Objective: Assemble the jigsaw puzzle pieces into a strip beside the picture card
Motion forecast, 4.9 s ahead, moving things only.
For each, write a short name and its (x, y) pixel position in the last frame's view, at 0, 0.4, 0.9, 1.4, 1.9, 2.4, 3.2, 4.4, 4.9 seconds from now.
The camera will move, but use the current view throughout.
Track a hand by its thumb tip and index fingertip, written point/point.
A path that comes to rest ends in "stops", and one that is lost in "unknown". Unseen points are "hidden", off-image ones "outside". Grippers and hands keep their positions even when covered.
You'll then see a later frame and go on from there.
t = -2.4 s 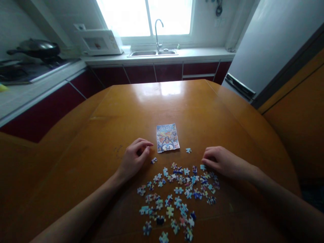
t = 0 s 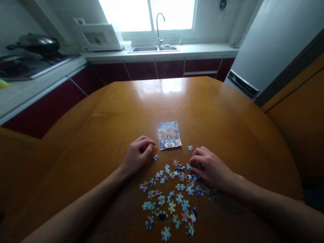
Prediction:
light blue jigsaw piece: (190, 148) (190, 148) (190, 148) (186, 153) (186, 154) hidden hidden (191, 153) (191, 153)
light blue jigsaw piece: (189, 166) (188, 160) (189, 158) (190, 154) (190, 153) (190, 152) (190, 152) (191, 170) (191, 170)
left hand: (152, 145)/(155, 147) (175, 160)/(177, 154) (187, 162)/(189, 159) (184, 155)/(185, 152) (184, 158)/(186, 153) (184, 158)/(188, 157) (185, 158)/(187, 160) (173, 149)/(177, 149) (157, 155)/(162, 155)
right hand: (192, 169)/(191, 168) (190, 162)/(190, 162) (190, 159)/(190, 157) (192, 155)/(189, 156) (192, 156)/(190, 157) (193, 155)/(190, 156) (192, 154)/(191, 156) (194, 154)/(193, 154) (188, 172)/(185, 175)

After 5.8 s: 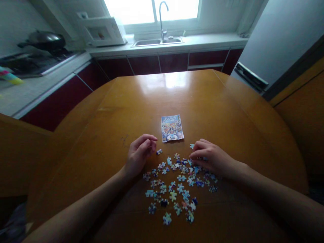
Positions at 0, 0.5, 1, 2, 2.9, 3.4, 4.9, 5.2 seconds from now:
pale blue jigsaw piece: (169, 161) (169, 161) (169, 161) (169, 160) (186, 144) stops
left hand: (150, 142)/(155, 141) (173, 163)/(175, 161) (180, 168)/(176, 164) (169, 160)/(169, 159) (183, 145)/(186, 143) (186, 146)/(187, 145) (188, 148)/(190, 149) (188, 149)/(190, 149)
right hand: (192, 160)/(191, 162) (195, 153)/(196, 156) (197, 146)/(198, 149) (205, 134)/(205, 138) (194, 147)/(194, 148) stops

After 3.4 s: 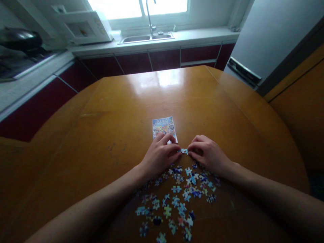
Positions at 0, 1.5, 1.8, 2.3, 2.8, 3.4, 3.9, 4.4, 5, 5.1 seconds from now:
left hand: (181, 152)/(181, 151) (182, 155)/(185, 155) (183, 156)/(185, 156) (183, 156)/(186, 156) (182, 154)/(185, 155) (165, 138)/(169, 136) (155, 144)/(157, 143) (160, 144)/(161, 144) (157, 141)/(159, 142) (157, 142)/(159, 142)

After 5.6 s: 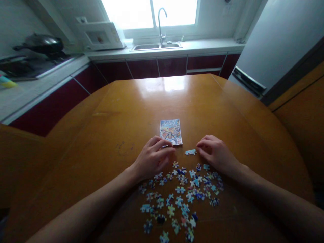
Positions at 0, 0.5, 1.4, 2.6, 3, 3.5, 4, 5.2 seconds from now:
left hand: (169, 155)/(176, 151) (157, 138)/(163, 139) (165, 143)/(166, 141) (160, 140)/(159, 142) (158, 140)/(161, 137) (159, 143)/(160, 146) (162, 146)/(164, 146) (166, 151)/(168, 151)
right hand: (199, 148)/(198, 151) (194, 152)/(194, 153) (193, 152)/(193, 152) (203, 142)/(200, 144) (203, 142)/(200, 144) (203, 143)/(200, 144) (203, 142)/(201, 143) (205, 143)/(204, 146)

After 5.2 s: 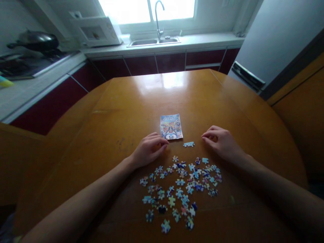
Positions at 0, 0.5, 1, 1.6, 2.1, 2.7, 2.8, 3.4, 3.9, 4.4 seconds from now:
blue patterned jigsaw piece: (214, 167) (214, 167) (214, 167) (214, 167) (214, 167) (214, 167) (215, 168) (207, 159) (200, 153) (211, 152)
left hand: (166, 146)/(168, 145) (167, 146)/(170, 147) (177, 162)/(177, 162) (185, 187)/(184, 185) (191, 191)/(188, 190) (188, 181)/(185, 184) (188, 179)/(185, 182) (188, 175)/(189, 174) (174, 152)/(175, 152) (167, 146)/(169, 147)
right hand: (204, 138)/(203, 140) (203, 139)/(202, 140) (202, 138)/(201, 140) (202, 138)/(202, 140) (202, 138)/(202, 139) (217, 169)/(221, 170) (221, 169)/(220, 169) (220, 161)/(219, 164) (200, 155)/(202, 154) (211, 149)/(210, 150)

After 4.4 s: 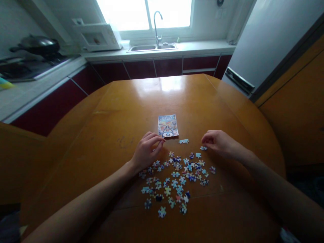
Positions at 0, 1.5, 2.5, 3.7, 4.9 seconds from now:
blue patterned jigsaw piece: (204, 148) (184, 146) (185, 141) stops
left hand: (163, 142)/(166, 144) (182, 148)/(182, 146) (176, 146)/(176, 142) (176, 146)/(175, 146) (177, 146)/(176, 146)
right hand: (204, 145)/(203, 147) (185, 146)/(185, 148) (185, 142)/(182, 142) stops

